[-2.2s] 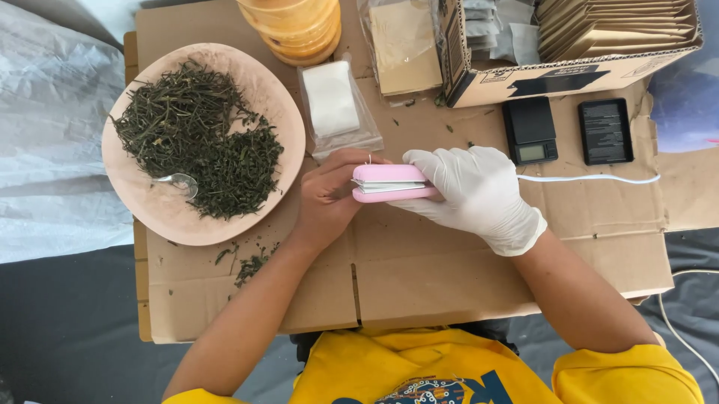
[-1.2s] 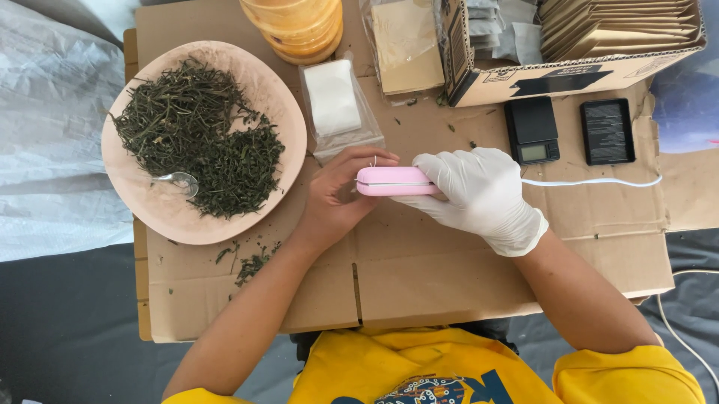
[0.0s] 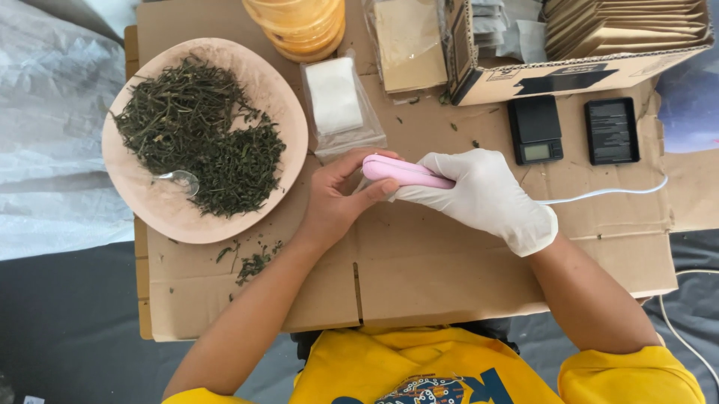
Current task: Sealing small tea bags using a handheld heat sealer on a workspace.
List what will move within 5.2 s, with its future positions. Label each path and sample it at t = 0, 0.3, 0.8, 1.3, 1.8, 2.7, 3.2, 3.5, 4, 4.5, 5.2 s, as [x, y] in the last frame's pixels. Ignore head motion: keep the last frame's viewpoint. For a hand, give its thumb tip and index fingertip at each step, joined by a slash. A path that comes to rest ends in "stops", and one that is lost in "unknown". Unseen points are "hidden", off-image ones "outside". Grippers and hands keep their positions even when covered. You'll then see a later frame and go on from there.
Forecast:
pink handheld heat sealer: [422, 176] [427, 174] [430, 186] [431, 189] [437, 154] [431, 182] stops
filled white tea bag: hidden [379, 179] [400, 201] [398, 202] [377, 172] [354, 177] [357, 161] [376, 199] [408, 203] [404, 213] [404, 213]
brown kraft paper pouch: [411, 46] [411, 46] [411, 46] [411, 46] [411, 46] [409, 51] [410, 58] [412, 75] [418, 114] [424, 121] [381, 228]
left hand: [396, 184]/[394, 155] [402, 187]/[401, 157] [405, 197]/[407, 180] [402, 197]/[406, 184] [376, 172]/[377, 164] [363, 150]/[331, 185] [358, 148]/[357, 139] [396, 180]/[389, 163] [412, 187]/[403, 185] [388, 176]/[374, 145] [418, 212]/[395, 161]
right hand: [405, 189]/[419, 187] [410, 186]/[421, 193] [407, 193]/[425, 219] [413, 188]/[430, 221] [418, 157]/[428, 157] [444, 97]/[430, 72] [447, 114]/[441, 115] [445, 119]/[444, 108] [458, 119]/[463, 116] [474, 121]/[476, 121] [438, 207]/[433, 181]

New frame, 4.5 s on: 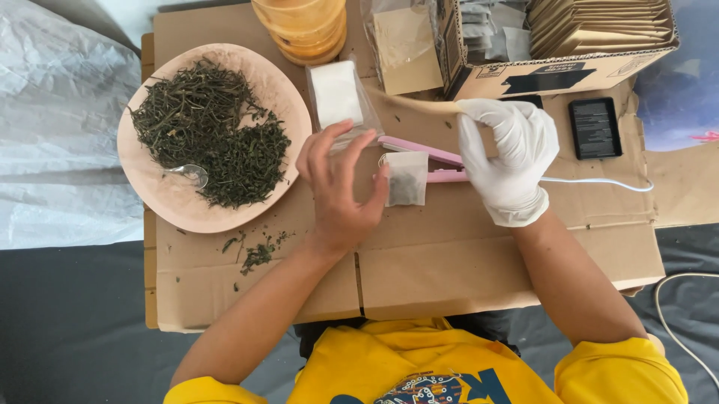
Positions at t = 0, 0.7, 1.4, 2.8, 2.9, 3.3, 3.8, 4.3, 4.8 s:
brown kraft paper pouch: [418, 104] [382, 191] [384, 174] [387, 166] [387, 166] [387, 175] [384, 174] [385, 171] [379, 171]
left hand: [386, 163]/[373, 133] [415, 194]/[393, 143] [422, 188]/[413, 139] [388, 170]/[398, 161] [387, 169]/[399, 161] [391, 173]/[401, 166] [387, 174]/[396, 165] [386, 172]/[387, 167] [406, 192]/[391, 138]
right hand: [464, 112]/[466, 111] [433, 189]/[428, 165] [405, 204]/[408, 179] [433, 176]/[430, 143] [440, 170]/[431, 140] [425, 160]/[428, 133] [430, 163]/[426, 142] [426, 156]/[419, 156] [415, 166]/[423, 174]

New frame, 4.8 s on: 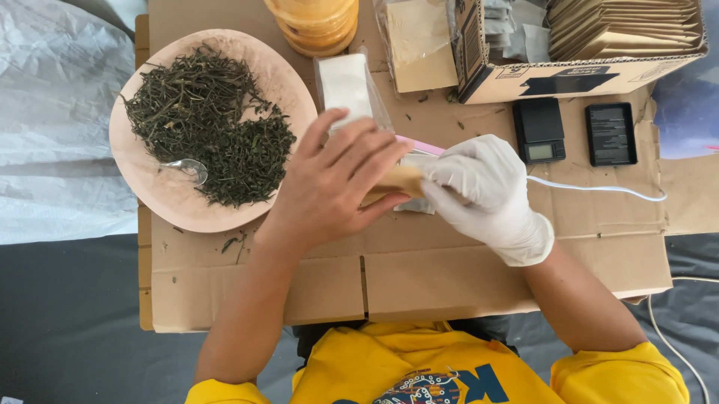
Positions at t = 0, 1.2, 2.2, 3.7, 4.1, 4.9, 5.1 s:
brown kraft paper pouch: [398, 181] [388, 177] [387, 188] [391, 193] [397, 200] [394, 188] [395, 186]
left hand: [419, 199]/[407, 142] [405, 178]/[416, 127] [376, 211]/[413, 145] [347, 211]/[403, 139] [358, 207]/[404, 152] [333, 186]/[384, 122] [334, 182]/[382, 122]
right hand: [428, 171]/[436, 180] [433, 164]/[415, 177] [427, 186]/[432, 191] [433, 202]/[433, 205] [431, 209]/[407, 151] [413, 239]/[416, 163] [416, 240]/[422, 199]

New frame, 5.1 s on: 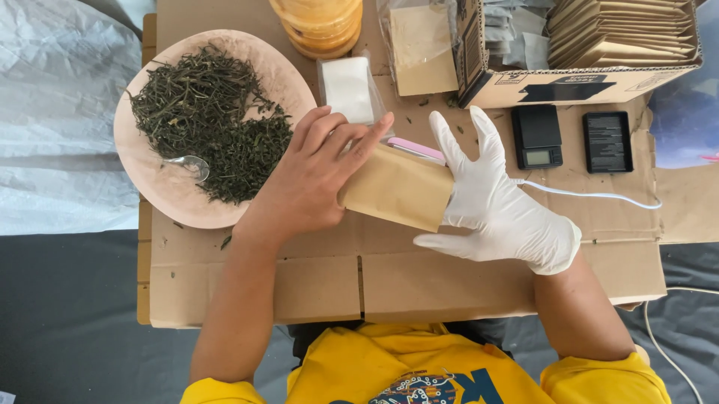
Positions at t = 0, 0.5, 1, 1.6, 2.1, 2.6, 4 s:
brown kraft paper pouch: [397, 186] [405, 181] [396, 172] [385, 166] [371, 167] [377, 177] [381, 173]
left hand: [337, 181]/[386, 123] [372, 219]/[372, 122] [375, 219]/[339, 84] [365, 186]/[363, 90] [342, 159]/[347, 94] [338, 162]/[364, 108] [416, 180]/[438, 160]
right hand: [416, 240]/[423, 200] [431, 233]/[445, 136] [419, 251]/[420, 172] [408, 234]/[417, 167] [409, 234]/[400, 214] [430, 235]/[395, 232] [408, 230]/[411, 256]

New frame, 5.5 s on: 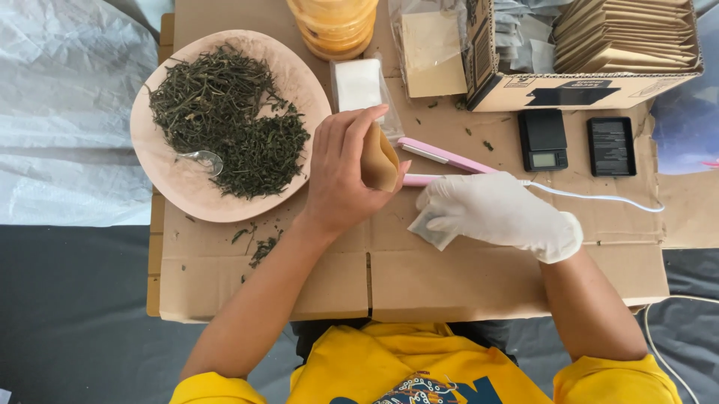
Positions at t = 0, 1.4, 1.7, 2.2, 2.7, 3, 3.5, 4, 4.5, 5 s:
filled white tea bag: [437, 223] [430, 151] [426, 153] [421, 149] [413, 147] [409, 148] [408, 151] [409, 146] hidden hidden
left hand: [411, 160]/[384, 105] [400, 156]/[390, 109] [402, 157]/[389, 108] [419, 163]/[397, 108] [422, 163]/[396, 108] [423, 160]/[396, 108] [426, 162]/[400, 107] [426, 164]/[409, 111] [419, 162]/[411, 113] [417, 160]/[395, 107]
right hand: [421, 207]/[417, 165] [436, 151]/[437, 136] [433, 153]/[430, 140] [425, 150]/[430, 138] [414, 153]/[419, 144] [417, 151]/[419, 143] [414, 152]/[414, 145] [418, 156]/[408, 163] [412, 162]/[401, 165] [435, 143]/[423, 151]

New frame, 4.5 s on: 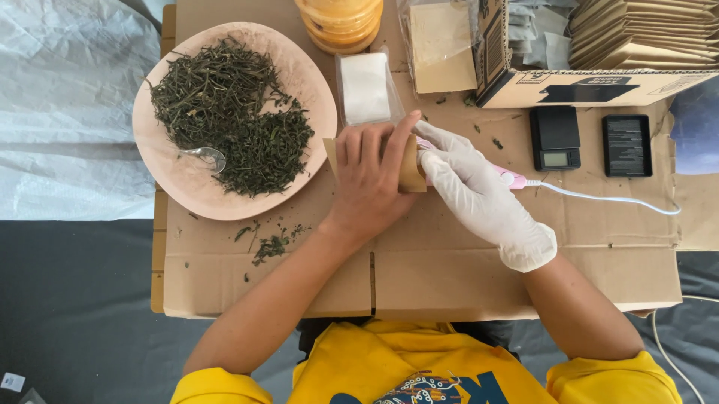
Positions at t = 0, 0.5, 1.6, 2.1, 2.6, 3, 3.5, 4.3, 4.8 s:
brown kraft paper pouch: [384, 163] [388, 160] [395, 160] [399, 163] [395, 162] [397, 159] [417, 145] [397, 197] [393, 193]
left hand: [425, 162]/[418, 112] [423, 160]/[402, 106] [432, 164]/[399, 101] [432, 169]/[402, 109] [432, 173]/[394, 108] [439, 177]/[389, 110] [399, 167]/[393, 116] [425, 196]/[432, 158] [424, 199]/[424, 151]
right hand: [418, 163]/[406, 166] [443, 144]/[430, 152] [433, 165]/[420, 155] [410, 186]/[413, 154] [403, 182]/[419, 178] [409, 162]/[414, 151] [435, 156]/[442, 138] [426, 217]/[425, 193] [391, 217]/[411, 193]

